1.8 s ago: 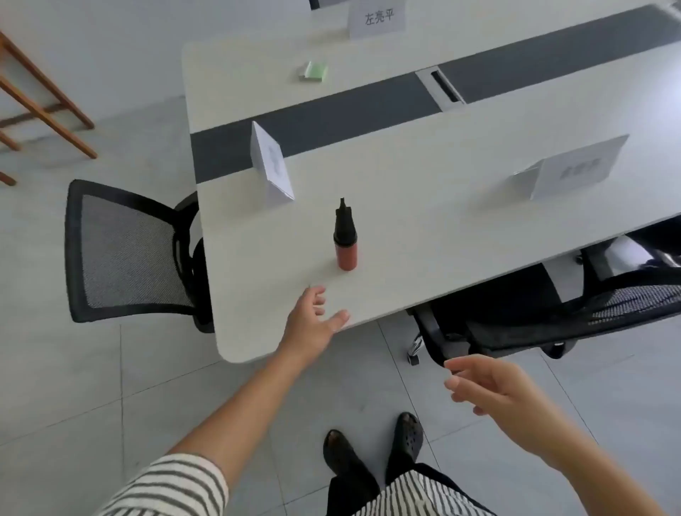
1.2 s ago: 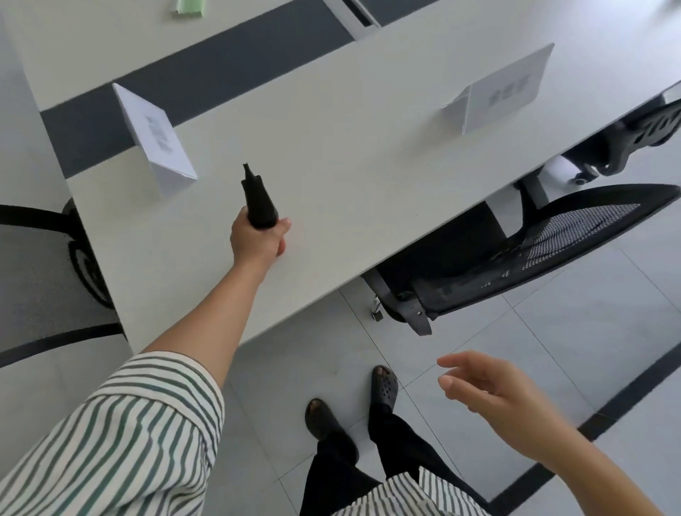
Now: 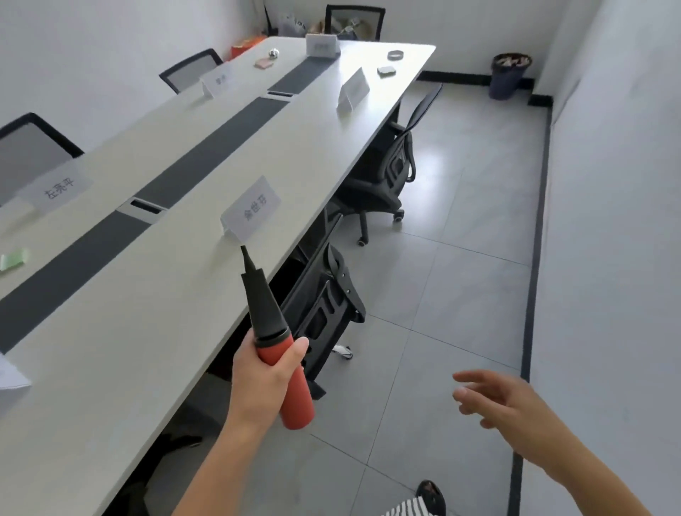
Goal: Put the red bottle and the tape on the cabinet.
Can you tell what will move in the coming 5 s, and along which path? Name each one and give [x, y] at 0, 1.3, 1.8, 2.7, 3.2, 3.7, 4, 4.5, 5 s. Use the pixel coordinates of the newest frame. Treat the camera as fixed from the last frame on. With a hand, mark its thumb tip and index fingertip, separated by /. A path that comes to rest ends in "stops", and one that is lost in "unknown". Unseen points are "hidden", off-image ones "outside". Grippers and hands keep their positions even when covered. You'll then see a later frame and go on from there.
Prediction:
red and black bottle-shaped pump: [275, 343] [478, 49] [467, 22] outside [396, 9] [395, 19] [397, 18] [397, 23] [412, 15]
white tape roll: [396, 54] [396, 54] [396, 54] [396, 54] [396, 54] [385, 55] [384, 66] [388, 72] [396, 48]
yellow sticky note pad with patterned white backing: [386, 70] [386, 70] [386, 70] [386, 70] [386, 70] [386, 70] [386, 70] [389, 73] [401, 49]
left hand: [309, 342]/[290, 341] [486, 65]/[478, 62] [473, 35]/[467, 33] [430, 8]/[425, 9] [398, 19]/[394, 27] [396, 30]/[394, 35] [396, 30]/[395, 35] [396, 35]/[395, 39] [407, 28]/[407, 31]
right hand: [455, 392]/[449, 380] [550, 93]/[550, 93] [528, 49]/[527, 49] [463, 3]/[460, 4] [402, 36]/[395, 37] [391, 53]/[375, 53] [393, 63]/[375, 69] [396, 69]/[381, 72] [394, 47]/[393, 52]

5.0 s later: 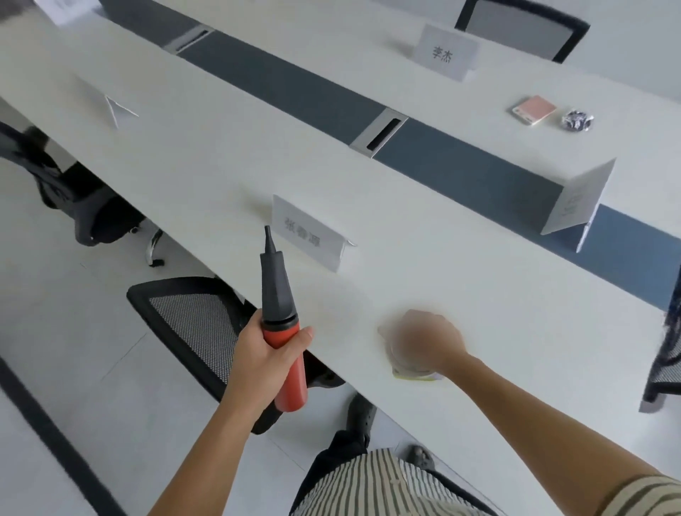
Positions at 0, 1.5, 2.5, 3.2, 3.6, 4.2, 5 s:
red and black bottle-shaped pump: [280, 325] outside outside outside outside outside outside
white tape roll: [413, 346] outside outside outside outside outside outside
yellow sticky note pad with patterned white backing: [413, 364] outside outside outside outside outside outside
left hand: [313, 329]/[295, 324] outside outside outside outside outside outside
right hand: [382, 327]/[400, 334] outside outside outside outside outside outside

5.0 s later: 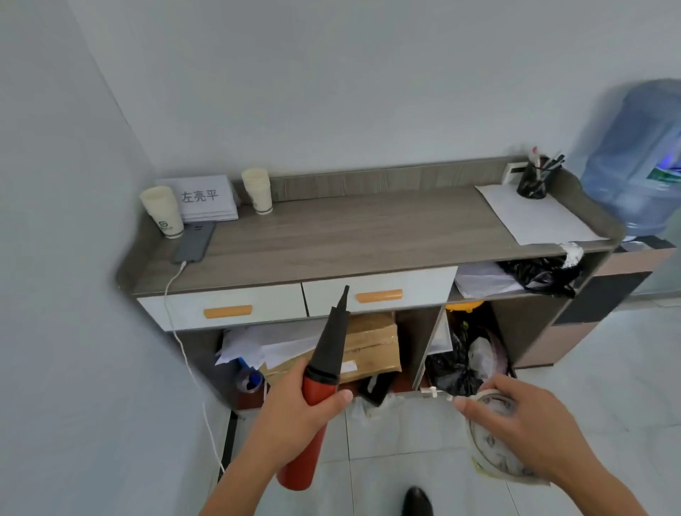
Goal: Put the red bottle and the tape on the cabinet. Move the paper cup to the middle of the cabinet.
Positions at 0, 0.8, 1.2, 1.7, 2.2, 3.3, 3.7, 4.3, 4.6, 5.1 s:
red and black bottle-shaped pump: [320, 381] [306, 184] [315, 166] stops
white tape roll: [502, 436] [384, 213] [371, 204] [341, 199] [372, 203] stops
yellow sticky note pad with patterned white backing: [504, 449] [385, 217] [371, 208] [337, 204] stops
stack of white paper cups: [257, 190] [257, 190] [257, 190] [257, 190] [257, 190] [257, 190] [255, 187] [274, 201] [294, 183] [295, 185]
left hand: [353, 391]/[331, 376] [314, 185]/[311, 183] [322, 173]/[314, 159] [323, 177]/[315, 167] [320, 181]/[310, 170] [250, 235]/[247, 236] [259, 241]/[253, 242] [283, 221]/[272, 203] [308, 204]/[292, 193] [306, 207]/[292, 201]
right hand: [456, 402]/[484, 413] [362, 197]/[379, 214] [359, 192]/[366, 199] [344, 186]/[346, 191] [378, 197]/[382, 193] [257, 193]/[257, 173] [254, 192]/[259, 182] [275, 202]/[281, 200] [314, 198]/[325, 183] [342, 214]/[350, 212]

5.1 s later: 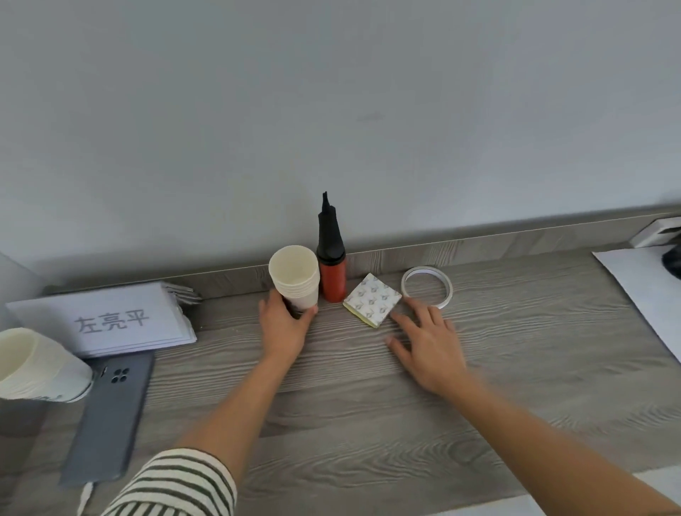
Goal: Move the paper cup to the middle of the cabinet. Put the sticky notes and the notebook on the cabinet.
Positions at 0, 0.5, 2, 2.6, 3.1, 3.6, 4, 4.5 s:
left hand: [317, 308]/[290, 293] [396, 406]/[394, 394] unknown
right hand: [387, 338]/[394, 317] [505, 436]/[501, 415] unknown

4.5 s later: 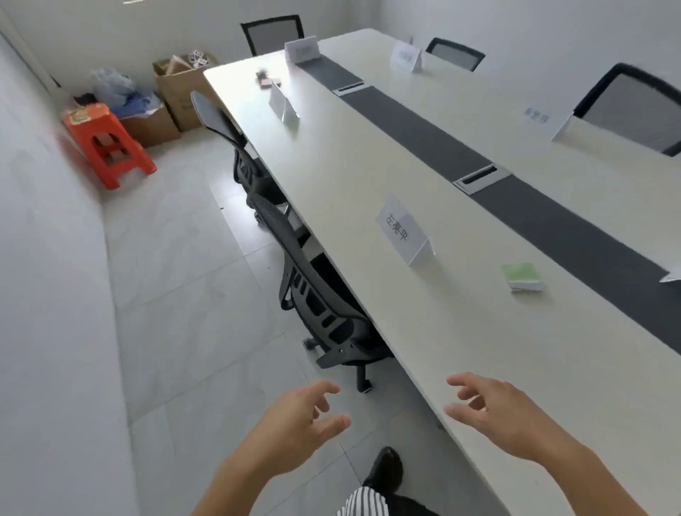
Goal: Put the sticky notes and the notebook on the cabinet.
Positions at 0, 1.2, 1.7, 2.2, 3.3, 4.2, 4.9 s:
green sticky note pack: [522, 277] [522, 277] [485, 281] [305, 330] [74, 217] [88, 101] [128, 55]
left hand: [352, 410]/[346, 385] [526, 290]/[528, 259] [505, 277]/[487, 267] [327, 310]/[318, 312] [86, 201]/[82, 207] [96, 93]/[94, 97] [136, 49]/[134, 54]
right hand: [444, 407]/[442, 385] [521, 364]/[532, 371] [520, 374]/[531, 373] [372, 372]/[382, 355] [143, 208]/[159, 207] [127, 92]/[137, 95] [162, 52]/[171, 56]

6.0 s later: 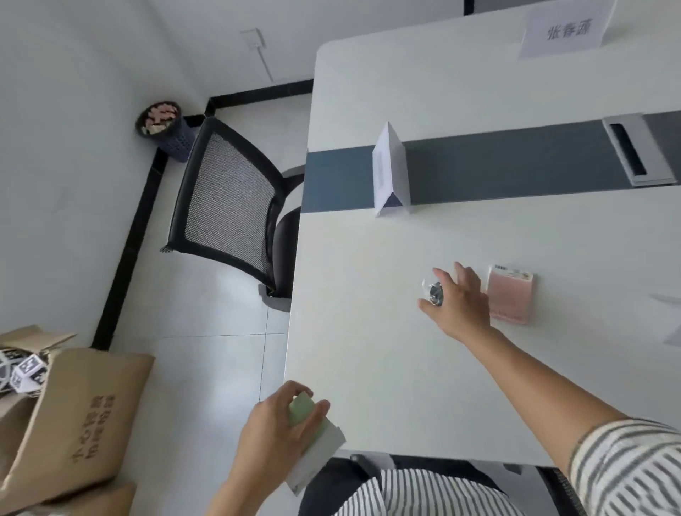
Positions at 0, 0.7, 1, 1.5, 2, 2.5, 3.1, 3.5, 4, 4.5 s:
green sticky note pack: [312, 439] [416, 334] [406, 336] [378, 327] [379, 283] hidden hidden hidden hidden hidden
small clear bag of binder clips: [436, 293] [542, 304] [517, 305] [477, 308] [462, 296] [433, 296] [520, 442] outside hidden hidden
small pink spiral notebook: [510, 294] [510, 294] [486, 288] [448, 296] [419, 276] [389, 296] [387, 382] outside outside hidden
left hand: [327, 401]/[314, 404] [441, 312]/[427, 307] [426, 313]/[412, 310] [376, 313]/[376, 303] [373, 292]/[383, 280] [373, 264]/[374, 277] [435, 332]/[400, 348] outside outside unknown
right hand: [420, 304]/[436, 276] [516, 286]/[547, 303] [479, 301]/[516, 287] [459, 304]/[471, 296] [435, 288]/[440, 286] [404, 299]/[414, 297] [491, 415]/[498, 425] outside unknown

